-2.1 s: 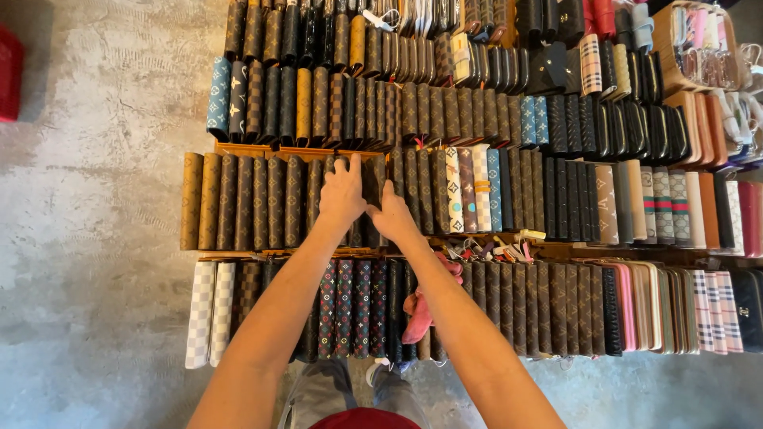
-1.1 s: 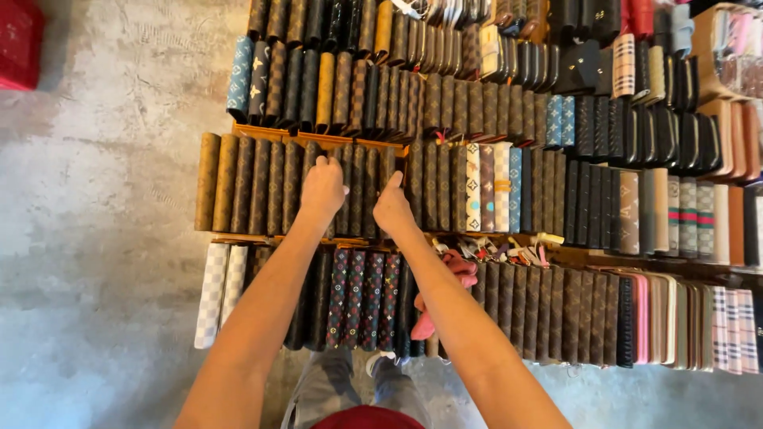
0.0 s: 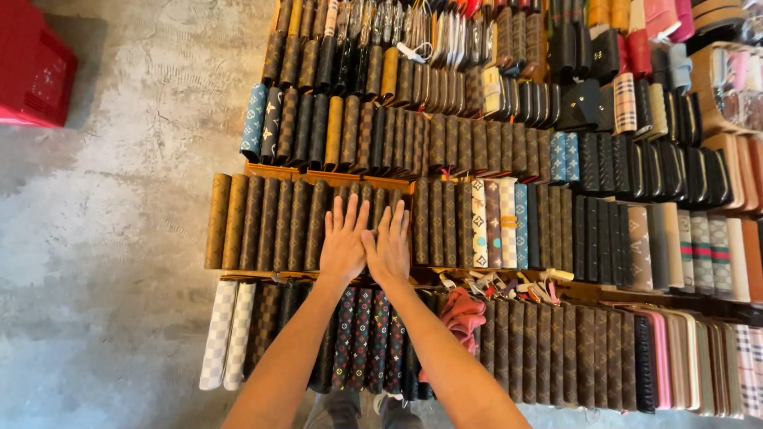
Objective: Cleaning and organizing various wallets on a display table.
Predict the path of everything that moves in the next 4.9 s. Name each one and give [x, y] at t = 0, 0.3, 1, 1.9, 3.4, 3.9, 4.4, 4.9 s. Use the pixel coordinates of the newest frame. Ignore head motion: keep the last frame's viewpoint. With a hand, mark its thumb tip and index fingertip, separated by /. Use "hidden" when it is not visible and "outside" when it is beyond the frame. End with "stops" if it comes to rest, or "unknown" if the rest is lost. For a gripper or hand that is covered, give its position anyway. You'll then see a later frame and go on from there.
brown monogram long wallet: [422, 223] [422, 223] [422, 223] [422, 223] [422, 223] [422, 223] [437, 218] [541, 218]
left hand: [375, 232]/[366, 201] [372, 230]/[367, 198] [274, 213]/[242, 193] [353, 228]/[342, 200] [478, 262]/[434, 217] [459, 237]/[420, 208] [429, 233]/[424, 203] [519, 218]/[514, 198]
right hand: [364, 230]/[388, 207] [371, 223]/[390, 201] [350, 265]/[364, 212] [372, 250]/[381, 204] [482, 257]/[487, 222] [469, 256]/[480, 220] [452, 260]/[456, 230] [435, 258]/[436, 241]

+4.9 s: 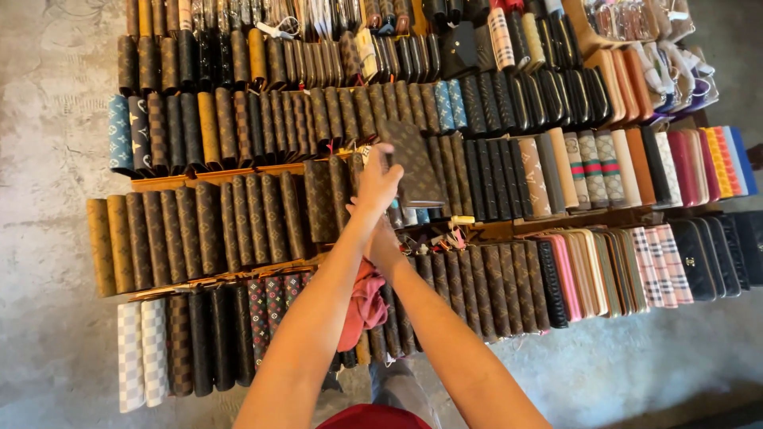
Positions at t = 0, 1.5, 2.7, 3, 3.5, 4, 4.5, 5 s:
red cleaning cloth: [365, 305] [365, 305] [365, 305] [365, 305] [349, 271] [539, 331] [561, 420] outside
brown monogram wallet with dark lining: [356, 181] hidden [391, 177] [406, 233] [463, 294] [515, 353] [589, 398] outside
brown monogram long wallet: [318, 200] [357, 162] [441, 164] stops
left hand: [400, 170]/[394, 151] [359, 181]/[319, 146] [385, 207]/[378, 199] [385, 246]/[391, 230] [358, 288]/[362, 277] [549, 352]/[556, 318] outside/[581, 428] outside
right hand: [359, 230]/[358, 214] [390, 204]/[388, 188] [393, 202]/[400, 176] [420, 220]/[416, 205] [496, 287]/[456, 266] [539, 373]/[499, 340] [597, 413]/[595, 384] outside/[596, 398]

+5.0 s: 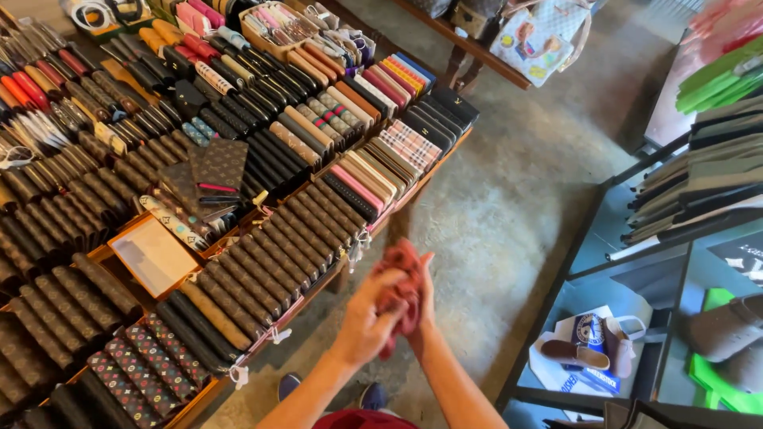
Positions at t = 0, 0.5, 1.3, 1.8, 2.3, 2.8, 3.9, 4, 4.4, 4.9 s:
red cleaning cloth: [402, 290] [407, 282] [424, 299] [408, 300] [383, 295] [410, 265] [372, 304] [368, 300] [358, 303] [350, 296]
brown monogram wallet with dark lining: [389, 262] [402, 278] [423, 250] [445, 243] [449, 259] [424, 313] [414, 296] [410, 291] [391, 283] [399, 269]
left hand: [416, 303]/[416, 275] [431, 292]/[421, 281] [445, 316]/[435, 289] [422, 315]/[423, 291] [387, 308]/[380, 289] [413, 268]/[407, 248] [414, 308]/[383, 275] [400, 308]/[372, 279] [394, 298]/[358, 289] [389, 288]/[348, 279]
right hand: [431, 256]/[393, 247] [430, 263]/[391, 263] [447, 245]/[408, 238] [475, 215]/[429, 213] [483, 235]/[443, 220] [436, 308]/[412, 285] [434, 255]/[415, 250] [429, 254]/[406, 256] [392, 322]/[395, 259] [443, 236]/[446, 227]

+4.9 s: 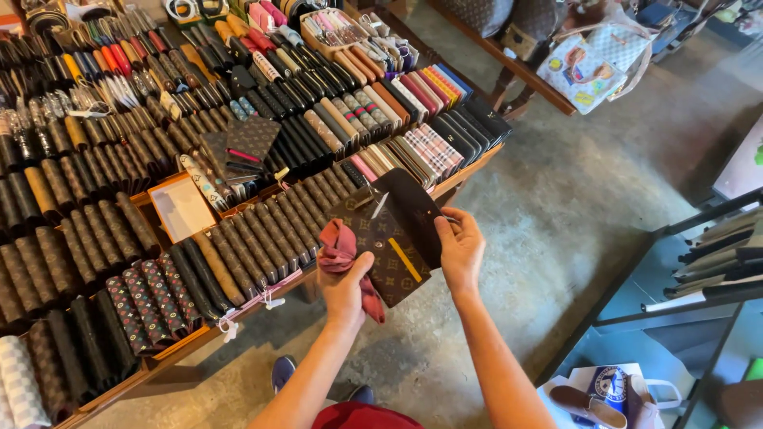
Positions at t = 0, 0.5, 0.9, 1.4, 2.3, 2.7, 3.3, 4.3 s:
red cleaning cloth: [341, 254] [348, 249] [415, 227] [429, 252] [313, 237] [289, 255] hidden [307, 279]
brown monogram wallet with dark lining: [391, 241] [417, 234] [412, 252] [400, 227] [337, 236] [315, 208] [283, 199] [250, 219]
left hand: [378, 257]/[344, 241] [387, 251]/[355, 239] [431, 233]/[417, 217] [439, 265]/[435, 252] [303, 251]/[297, 227] [293, 224]/[279, 213] [262, 187]/[266, 180] [262, 226]/[245, 229]
right hand: [438, 217]/[443, 210] [478, 223]/[465, 228] [461, 231]/[439, 238] [464, 230]/[440, 236] [377, 218]/[367, 225] [369, 194]/[357, 201] [287, 206]/[302, 188] [261, 215]/[265, 223]

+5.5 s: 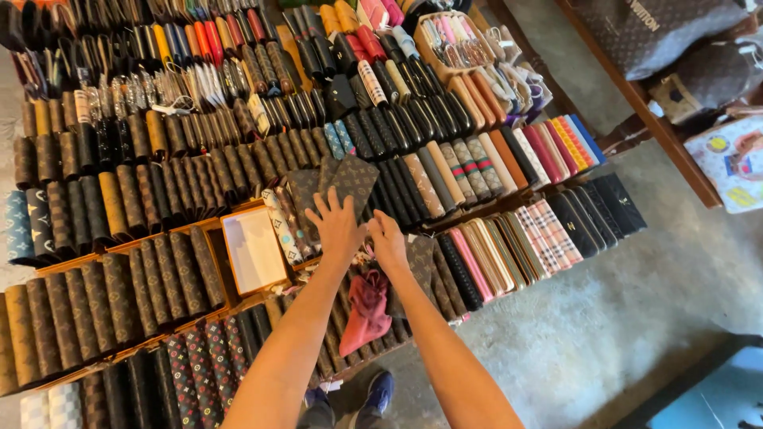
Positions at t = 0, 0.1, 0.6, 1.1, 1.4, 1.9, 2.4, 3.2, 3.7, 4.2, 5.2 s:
red cleaning cloth: [366, 310] [366, 310] [375, 306] [373, 263] [452, 235] [497, 289] [521, 302] [416, 337] [410, 333] [401, 323] [494, 324]
brown monogram wallet with pink lining: [352, 187] [354, 188] [407, 220] [447, 276] [472, 332] [577, 350] [561, 371] [481, 377] [467, 397] [467, 367] [502, 392]
left hand: [364, 228]/[347, 201] [360, 224]/[349, 199] [388, 277]/[353, 245] [387, 292]/[379, 276] [470, 266]/[472, 245] [521, 346]/[545, 329] [534, 365]/[556, 350] [442, 360]/[439, 321] [445, 356]/[416, 322] [432, 332]/[399, 304] [481, 339]/[505, 340]
right hand: [373, 219]/[377, 210] [372, 211]/[377, 208] [410, 224]/[414, 215] [461, 265]/[459, 250] [474, 299]/[469, 277] [524, 318]/[513, 298] [554, 331]/[517, 299] [527, 351]/[495, 330] [444, 365]/[477, 321] [538, 342]/[539, 324] [578, 370]/[532, 356]

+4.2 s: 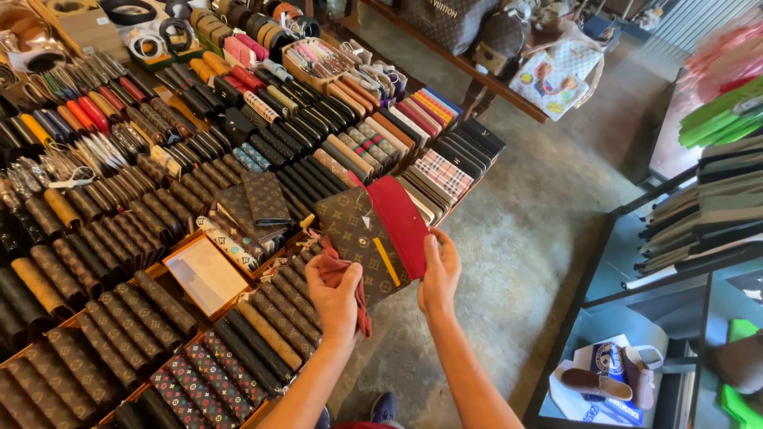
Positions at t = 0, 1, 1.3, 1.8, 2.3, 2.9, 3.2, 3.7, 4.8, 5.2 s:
red cleaning cloth: [340, 274] [391, 223] [355, 231] [399, 254] [317, 248] [310, 249] stops
brown monogram wallet with pink lining: [372, 238] [405, 254] [412, 248] [400, 250] [391, 245] [380, 258] [388, 264] [380, 308] [350, 265] [348, 257]
brown monogram long wallet: [266, 199] [266, 199] [266, 199] [266, 199] [266, 199] [266, 199] [266, 199] [266, 199] [266, 199] [248, 206]
left hand: [361, 262]/[330, 254] [389, 241]/[404, 233] [355, 251]/[366, 233] [397, 262]/[407, 256] [352, 249]/[343, 243] [361, 252]/[361, 238] [370, 258]/[369, 242] [377, 307]/[357, 293] [295, 250]/[285, 242] [263, 243]/[229, 232]
right hand: [432, 235]/[432, 227] [458, 236]/[443, 258] [486, 245]/[448, 243] [447, 234]/[431, 253] [456, 249]/[419, 244] [387, 265]/[392, 253] [386, 269]/[395, 257] [369, 308]/[385, 300] [330, 261]/[323, 242] [279, 252]/[279, 233]

